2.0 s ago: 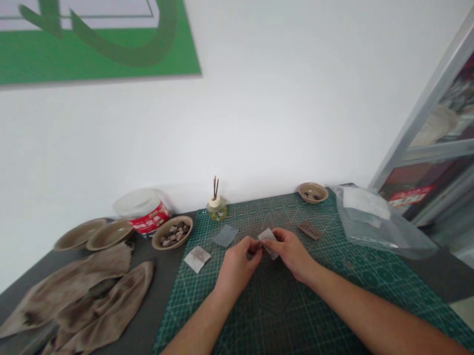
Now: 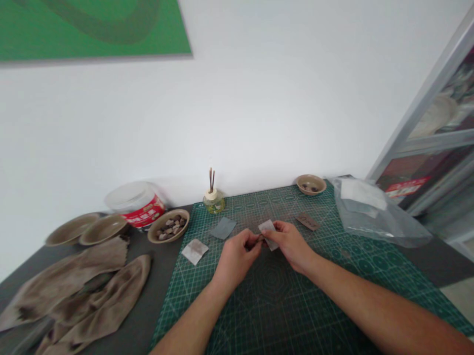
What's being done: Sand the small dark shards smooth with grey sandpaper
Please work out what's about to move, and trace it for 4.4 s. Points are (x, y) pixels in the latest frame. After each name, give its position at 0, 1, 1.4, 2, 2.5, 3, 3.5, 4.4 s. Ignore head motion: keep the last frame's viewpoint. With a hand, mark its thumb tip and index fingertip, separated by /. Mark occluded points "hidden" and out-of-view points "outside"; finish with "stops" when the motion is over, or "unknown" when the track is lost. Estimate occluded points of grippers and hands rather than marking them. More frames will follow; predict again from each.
worn pale-grey sandpaper piece: (269, 234) (270, 234) (270, 233) (269, 236) (268, 235) (269, 236) (269, 235) (274, 225)
left hand: (261, 244)/(258, 250) (257, 240)/(258, 242) (259, 239)/(259, 242) (261, 246)/(259, 249) (263, 248)/(260, 252) (262, 245)/(258, 250) (262, 246)/(259, 250) (256, 237)/(256, 229)
right hand: (264, 231)/(264, 232) (266, 232)/(263, 233) (267, 231)/(264, 230) (264, 236)/(261, 239) (264, 235)/(263, 240) (263, 235)/(261, 240) (263, 236)/(261, 242) (269, 230)/(274, 212)

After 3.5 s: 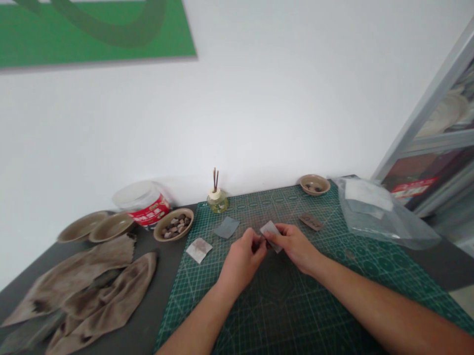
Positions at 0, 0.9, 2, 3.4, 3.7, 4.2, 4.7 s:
small dark shard: (263, 239) (256, 231) (260, 235) (260, 234) (259, 234) (258, 230) (256, 237)
worn pale-grey sandpaper piece: (272, 235) (277, 224) (260, 230) (267, 218) (261, 226) (270, 227) hidden
left hand: (265, 245)/(262, 249) (259, 236)/(259, 228) (262, 240)/(256, 246) (262, 240)/(257, 234) (262, 238)/(258, 237) (259, 237)/(256, 229) (261, 239)/(257, 245)
right hand: (266, 235)/(264, 241) (271, 229)/(277, 212) (271, 238)/(258, 226) (277, 235)/(264, 219) (271, 242)/(258, 227) (276, 232)/(266, 218) (268, 244)/(255, 231)

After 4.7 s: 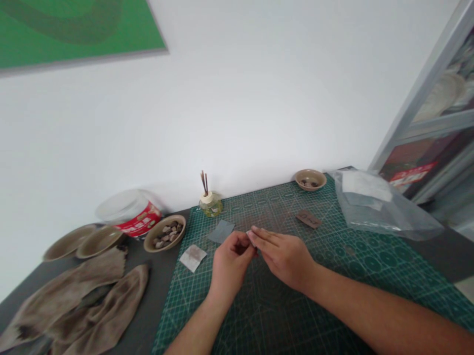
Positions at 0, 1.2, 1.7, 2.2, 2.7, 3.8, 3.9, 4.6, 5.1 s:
small dark shard: (250, 242) (250, 236) (250, 238) (248, 238) (251, 235) (251, 235) (251, 235) (246, 235) (261, 242)
worn pale-grey sandpaper piece: hidden (265, 232) (261, 231) (258, 231) (254, 231) (263, 237) (262, 237) (267, 248) (268, 255)
left hand: (256, 243)/(252, 250) (255, 241)/(248, 242) (256, 243)/(249, 249) (251, 243)/(243, 246) (255, 239)/(254, 242) (255, 239)/(249, 241) (255, 238)/(249, 241) (251, 239)/(248, 239) (259, 249)/(259, 246)
right hand: (263, 248)/(248, 235) (271, 236)/(258, 221) (266, 249)/(250, 232) (271, 240)/(257, 223) (266, 246)/(250, 231) (264, 232)/(266, 233) (262, 233)/(266, 229) (262, 246)/(268, 236) (265, 247)/(265, 244)

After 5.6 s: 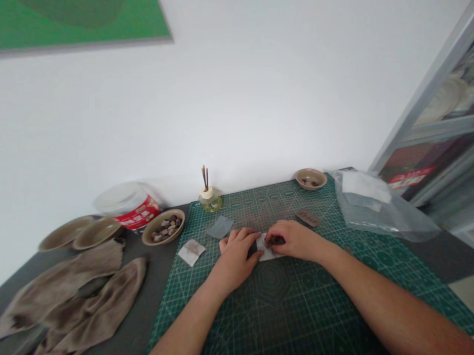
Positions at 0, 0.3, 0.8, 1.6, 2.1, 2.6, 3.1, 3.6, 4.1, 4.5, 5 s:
right hand: (273, 249)/(265, 245) (270, 252)/(266, 249) (267, 251)/(270, 254) (268, 249)/(268, 251) (271, 252)/(269, 254) (267, 249)/(270, 251) (271, 253)/(271, 252) (268, 248)/(270, 250) (265, 253)/(265, 254) (267, 251)/(269, 252) (267, 246)/(269, 247)

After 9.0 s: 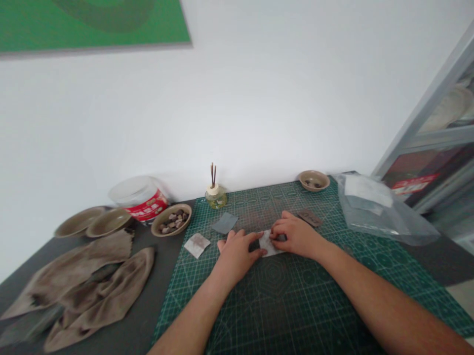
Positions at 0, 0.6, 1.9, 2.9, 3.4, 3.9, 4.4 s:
small dark shard: (272, 237) (272, 239) (252, 228) (252, 235) (250, 232) (212, 213) (225, 231)
worn pale-grey sandpaper piece: (269, 245) (268, 244) (271, 242) (271, 240) (270, 241) (270, 237) (266, 235)
left hand: (264, 251)/(263, 235) (263, 251)/(264, 236) (253, 232)/(254, 229) (253, 239)/(255, 235) (252, 235)/(252, 233) (218, 214)/(214, 207) unknown
right hand: (274, 243)/(275, 244) (272, 245)/(274, 245) (273, 249)/(266, 225) (278, 245)/(272, 243) (277, 247)/(274, 240) (268, 245)/(263, 238) (230, 243)/(232, 219)

